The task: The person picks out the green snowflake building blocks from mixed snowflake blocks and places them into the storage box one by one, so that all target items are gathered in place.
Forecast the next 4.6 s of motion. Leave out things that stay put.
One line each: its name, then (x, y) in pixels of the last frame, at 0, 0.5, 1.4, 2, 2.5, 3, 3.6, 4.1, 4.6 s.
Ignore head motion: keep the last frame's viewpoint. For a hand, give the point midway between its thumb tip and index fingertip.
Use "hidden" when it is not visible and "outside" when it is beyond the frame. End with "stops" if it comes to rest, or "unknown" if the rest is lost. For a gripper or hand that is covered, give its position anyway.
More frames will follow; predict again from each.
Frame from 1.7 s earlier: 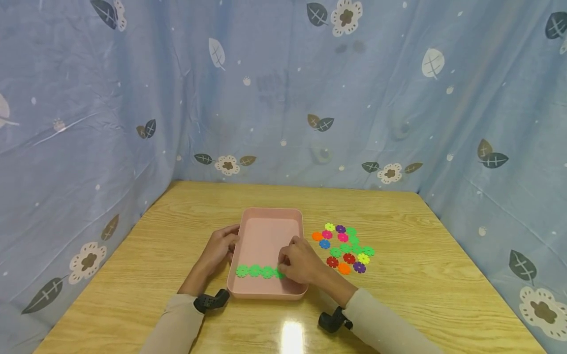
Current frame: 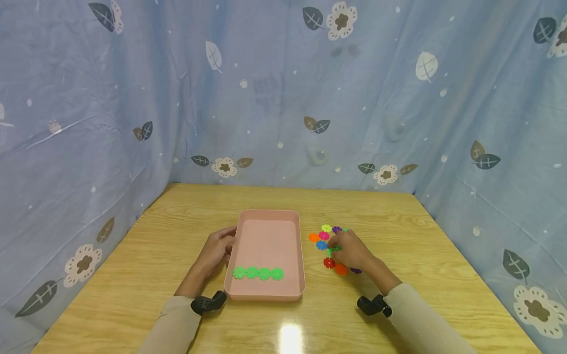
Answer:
green snowflake block: (331, 253) (332, 251) (325, 243) (319, 242) (308, 246) (297, 258) (292, 267) (291, 272) (290, 273)
right hand: (332, 253) (333, 252) (325, 244) (319, 242) (307, 246) (297, 258) (292, 267) (289, 271) (288, 273)

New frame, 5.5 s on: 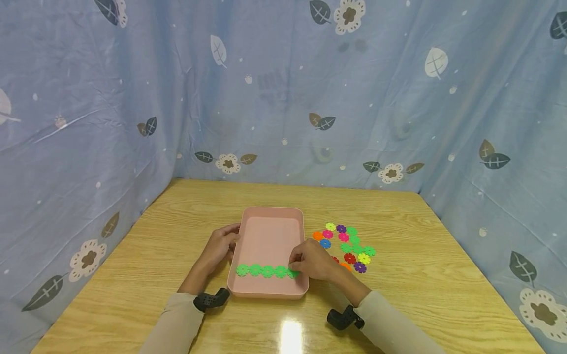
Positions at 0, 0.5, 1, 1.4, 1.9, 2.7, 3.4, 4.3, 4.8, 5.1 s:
green snowflake block: (346, 248) (346, 248) (346, 248) hidden hidden (344, 246) (343, 245) (307, 232) (291, 230) (279, 231)
right hand: (291, 269) (292, 265) (302, 244) (325, 238) (342, 241) (343, 248) (341, 249) (309, 231) (294, 230) (283, 231)

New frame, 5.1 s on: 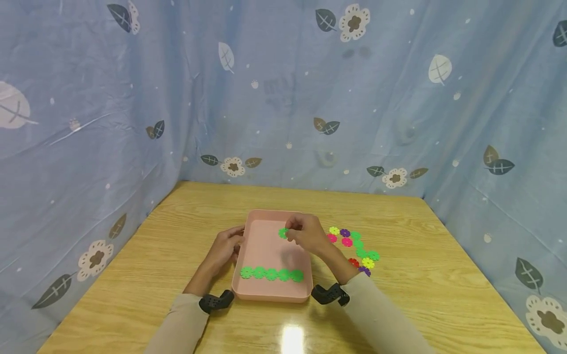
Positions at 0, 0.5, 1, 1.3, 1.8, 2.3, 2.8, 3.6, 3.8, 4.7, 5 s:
green snowflake block: (284, 233) (272, 239) (261, 246) (255, 249) (252, 257) (249, 261) stops
right hand: (287, 233) (274, 238) (263, 244) (256, 248) (253, 255) (250, 258) (249, 260) (255, 248) (260, 238) (322, 221) (339, 219)

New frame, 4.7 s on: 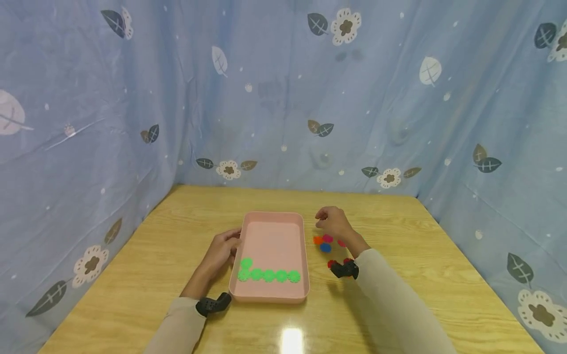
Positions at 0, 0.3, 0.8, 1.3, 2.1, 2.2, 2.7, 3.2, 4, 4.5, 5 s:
green snowflake block: (351, 235) (351, 235) (351, 235) (351, 235) (352, 233) (352, 231) (351, 226) (343, 216) (330, 210) (311, 211) (293, 216)
right hand: (318, 222) (334, 220) (353, 223) (356, 234) (356, 237) (356, 236) (360, 227) (347, 213) (334, 209) (315, 210) (296, 216)

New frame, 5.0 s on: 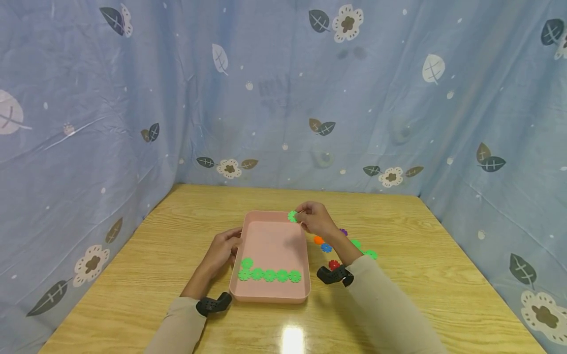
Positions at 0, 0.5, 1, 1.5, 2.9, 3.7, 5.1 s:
green snowflake block: (293, 216) (280, 227) (270, 241) (262, 250) (260, 263) stops
right hand: (297, 216) (283, 226) (272, 241) (266, 249) (262, 260) (263, 261) (284, 234)

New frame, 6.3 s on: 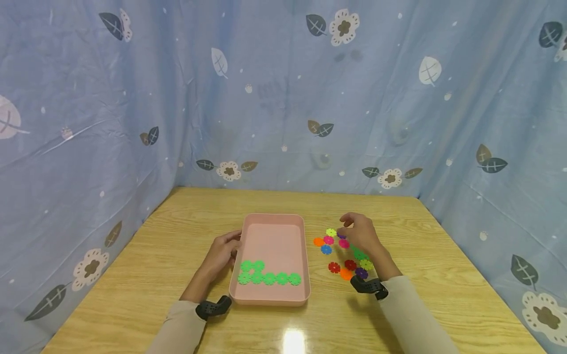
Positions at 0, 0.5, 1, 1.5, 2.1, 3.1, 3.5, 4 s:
green snowflake block: (355, 247) (355, 247) (355, 247) (355, 244) (354, 245) (338, 231) (317, 230) (297, 237)
right hand: (341, 227) (352, 232) (356, 240) (355, 246) (355, 248) (338, 233) (319, 231) (297, 236)

